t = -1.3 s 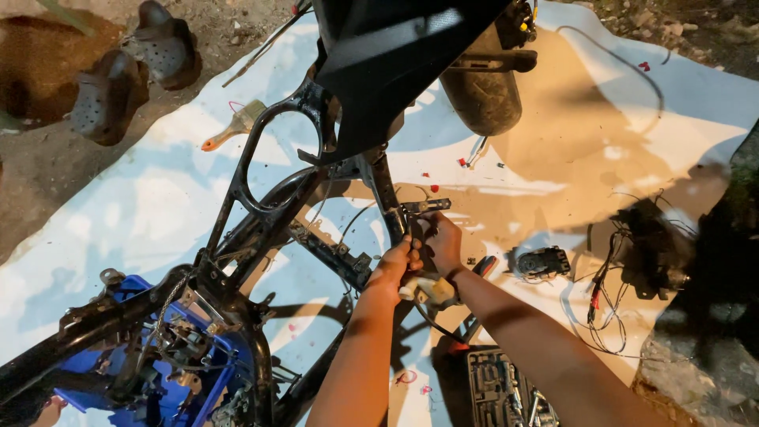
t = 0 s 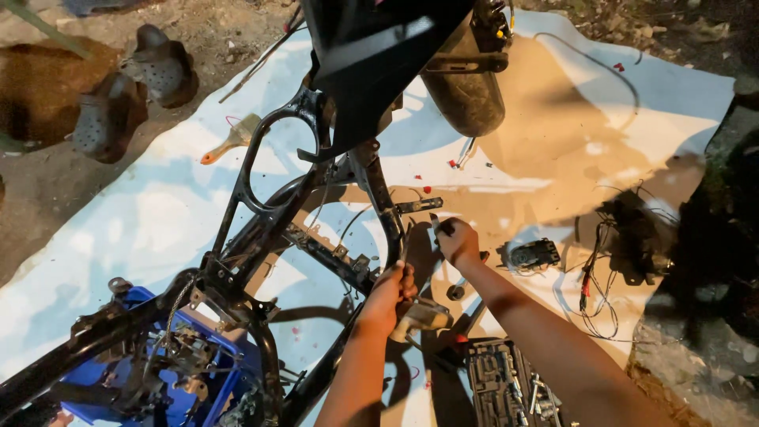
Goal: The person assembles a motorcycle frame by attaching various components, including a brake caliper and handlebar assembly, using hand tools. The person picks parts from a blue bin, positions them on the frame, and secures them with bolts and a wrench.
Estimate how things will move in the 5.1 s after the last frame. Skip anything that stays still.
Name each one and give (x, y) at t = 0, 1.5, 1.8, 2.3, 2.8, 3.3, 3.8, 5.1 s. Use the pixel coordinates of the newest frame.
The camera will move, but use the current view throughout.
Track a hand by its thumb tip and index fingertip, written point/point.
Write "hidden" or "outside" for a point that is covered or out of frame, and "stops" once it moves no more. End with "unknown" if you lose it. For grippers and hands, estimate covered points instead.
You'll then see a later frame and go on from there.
beige plastic reservoir with hoses: (425, 317) (421, 321) (412, 310) (440, 246) (497, 205) (591, 199) (557, 206) (557, 206)
left hand: (401, 262)/(410, 275) (388, 268)/(397, 281) (368, 259)/(386, 263) (412, 260)/(407, 249) (432, 264)/(431, 255) (423, 278)/(423, 275) (361, 277)/(354, 268) (348, 277)/(331, 269)
right hand: (439, 228)/(442, 226) (416, 266)/(407, 272) (441, 307)/(414, 289) (458, 228)/(434, 231) (513, 206)/(489, 204) (601, 198)/(586, 191) (443, 193)/(447, 190) (348, 276)/(343, 249)

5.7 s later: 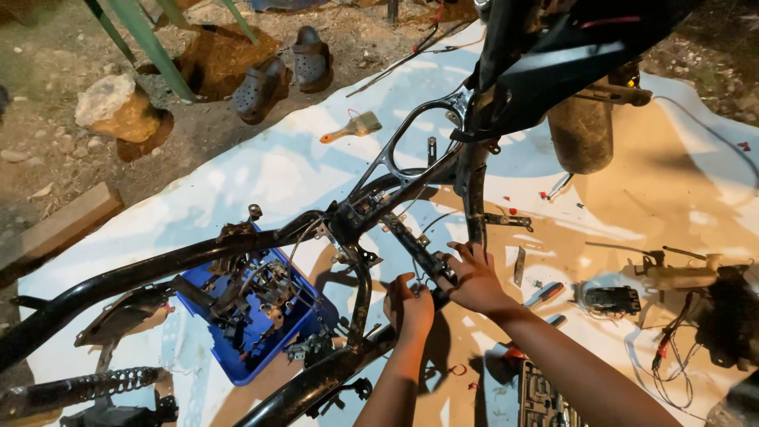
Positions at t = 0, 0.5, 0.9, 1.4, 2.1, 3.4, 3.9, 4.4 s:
left hand: (421, 286)/(410, 277) (421, 287)/(410, 277) (422, 288)/(410, 280) (425, 289)/(410, 280) (433, 282)/(425, 273) (502, 332)/(493, 319) (502, 364)/(495, 347) (496, 352)/(489, 341)
right hand: (439, 283)/(440, 257) (448, 264)/(451, 249) (436, 260)/(443, 255) (432, 259)/(442, 248) (487, 239)/(492, 239) (535, 319)/(527, 296) (545, 317)/(534, 294) (541, 296)/(542, 290)

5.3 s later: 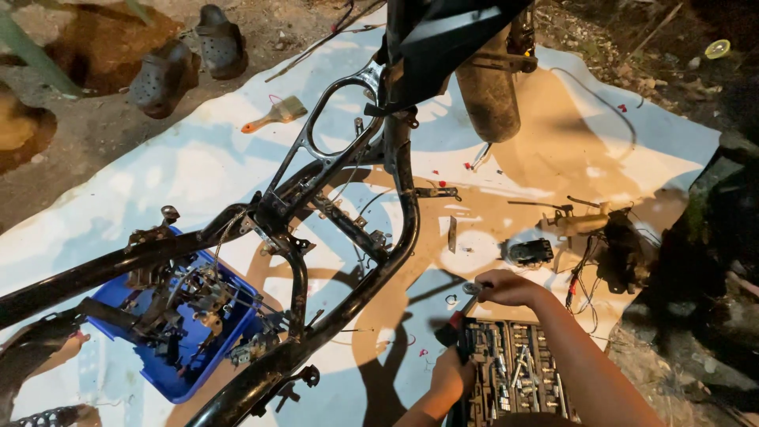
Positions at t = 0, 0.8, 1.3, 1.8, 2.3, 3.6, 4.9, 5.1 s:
ratchet wrench: (477, 288) (476, 271) (424, 240) (294, 225) (280, 256) (156, 308) (121, 196) (77, 231)
metal carburetor with cable: (254, 235) (254, 235) (254, 235) (258, 237) (259, 235) (224, 252) (123, 223) (136, 211)
black socket set case: (515, 370) (503, 335) (387, 367) stops
left hand: (475, 358)/(463, 353) (468, 329)/(451, 331) (343, 245)/(329, 247) (252, 229)/(230, 210) (244, 236)/(239, 243) (171, 249)/(196, 246) (76, 141)/(114, 150) (68, 121)/(106, 132)
right hand: (479, 300)/(483, 297) (474, 283)/(475, 272) (427, 245)/(434, 238) (330, 215)/(316, 188) (325, 250)/(319, 226) (194, 291)/(209, 291) (203, 191)/(208, 191) (172, 223)/(174, 201)

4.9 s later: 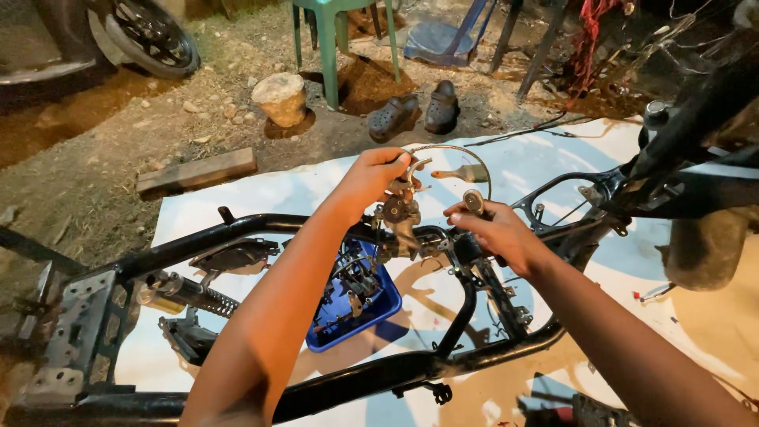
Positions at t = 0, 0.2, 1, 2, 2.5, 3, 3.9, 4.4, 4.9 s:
ratchet wrench: (476, 206) (460, 218) (506, 207) (549, 214) (556, 229) (563, 175) (556, 175) (551, 187) (550, 201)
metal carburetor with cable: (400, 213) (415, 210) (454, 206) (490, 189) (503, 191) (496, 196) (485, 195) stops
left hand: (409, 155)/(418, 168) (415, 143)/(425, 157) (440, 135)/(456, 149) (490, 168)/(498, 149) (516, 210)/(520, 166) (515, 236)/(505, 175) (500, 232)/(500, 174) (488, 234)/(498, 182) (494, 237)/(502, 176)
right hand: (457, 216)/(448, 217) (435, 228)/(430, 214) (492, 208)/(499, 222) (549, 167)/(538, 218) (543, 171)/(521, 210) (533, 185)/(522, 182) (513, 199)/(518, 186) (508, 213)/(516, 180) (512, 207)/(525, 188)

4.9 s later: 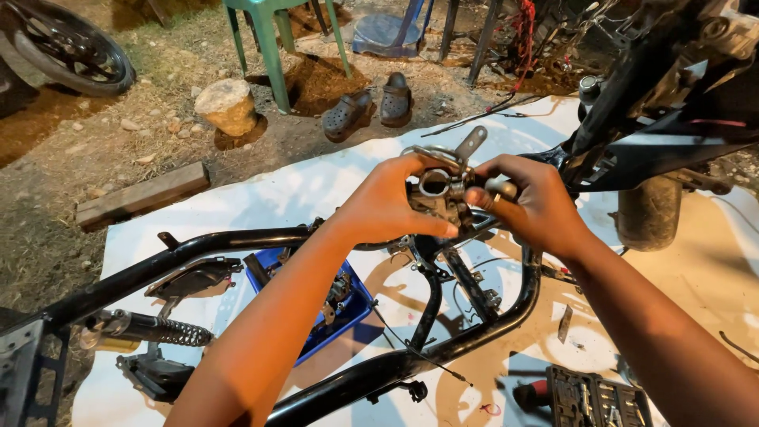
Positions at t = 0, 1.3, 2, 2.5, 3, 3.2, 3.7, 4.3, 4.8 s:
ratchet wrench: (502, 191) (494, 171) (492, 177) (483, 180) (483, 180) (483, 180) (493, 204) (462, 229) (466, 226)
metal carburetor with cable: (439, 196) (432, 191) (419, 188) (424, 190) (429, 204) (434, 204) (450, 225) (435, 251) (435, 250)
left hand: (450, 234)/(453, 172) (441, 217)/(438, 176) (434, 214)/(423, 172) (443, 221)/(427, 167) (442, 214)/(431, 163) (432, 208)/(424, 157) (437, 229)/(427, 212) (428, 286)/(417, 241) (415, 277)/(396, 250)
right hand: (466, 202)/(478, 181) (464, 198)/(463, 173) (455, 207)/(462, 168) (453, 206)/(454, 169) (455, 189)/(470, 209) (461, 180)/(470, 200) (464, 198)/(487, 224) (441, 237)/(445, 236) (446, 239)/(458, 243)

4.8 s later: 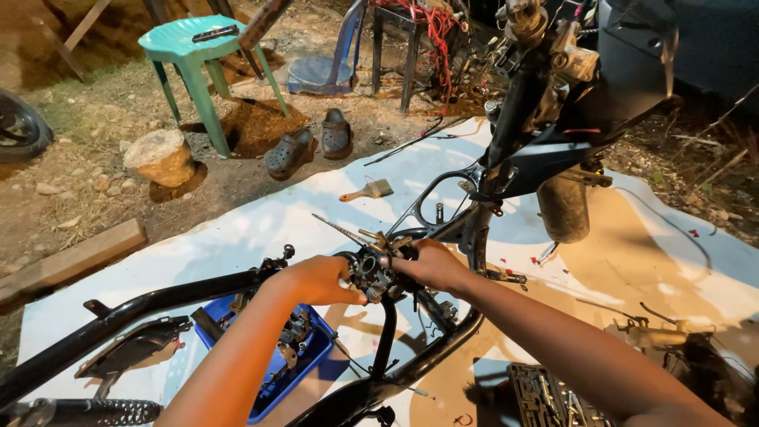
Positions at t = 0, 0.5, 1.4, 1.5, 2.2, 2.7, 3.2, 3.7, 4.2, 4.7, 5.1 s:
ratchet wrench: (402, 248) (425, 213) outside outside outside outside outside outside outside outside outside
metal carburetor with cable: (374, 275) (386, 272) outside stops
left hand: (361, 303)/(342, 281) (390, 239)/(381, 227) (472, 183)/(464, 183) unknown
right hand: (385, 263)/(399, 265) (409, 228)/(420, 235) outside outside outside outside outside outside outside outside outside

